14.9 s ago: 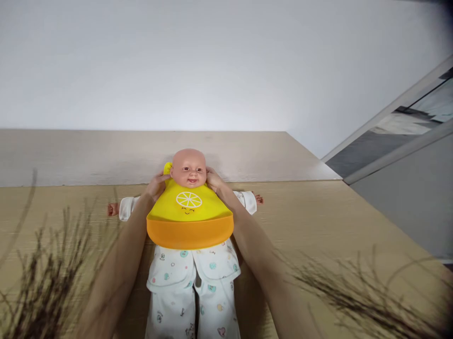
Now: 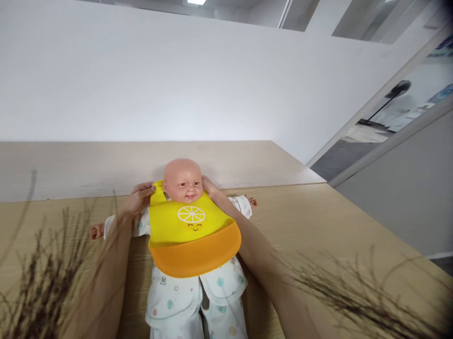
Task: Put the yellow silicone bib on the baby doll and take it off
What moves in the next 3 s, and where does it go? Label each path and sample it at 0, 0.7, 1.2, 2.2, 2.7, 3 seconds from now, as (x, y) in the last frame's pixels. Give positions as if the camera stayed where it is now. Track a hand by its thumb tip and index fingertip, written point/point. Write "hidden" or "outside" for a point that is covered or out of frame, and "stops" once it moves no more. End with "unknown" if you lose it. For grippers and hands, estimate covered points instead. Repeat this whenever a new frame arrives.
left hand: (163, 190)/(154, 192) (163, 187)/(159, 192) (171, 190)/(166, 192) (162, 189)/(163, 193) (163, 191)/(163, 192) (168, 188)/(163, 187)
right hand: (187, 178)/(187, 180) (189, 182)/(183, 177) (190, 184)/(190, 182) (192, 185)/(188, 185) stops

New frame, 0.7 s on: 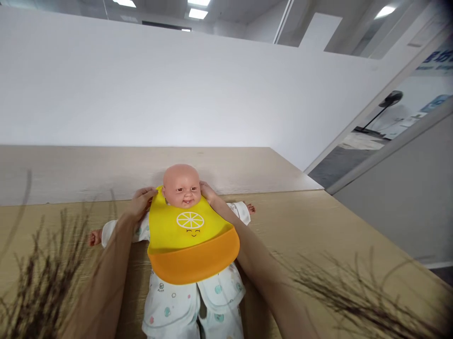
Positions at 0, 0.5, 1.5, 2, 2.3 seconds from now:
right hand: (188, 187)/(183, 183) (189, 189)/(189, 187) stops

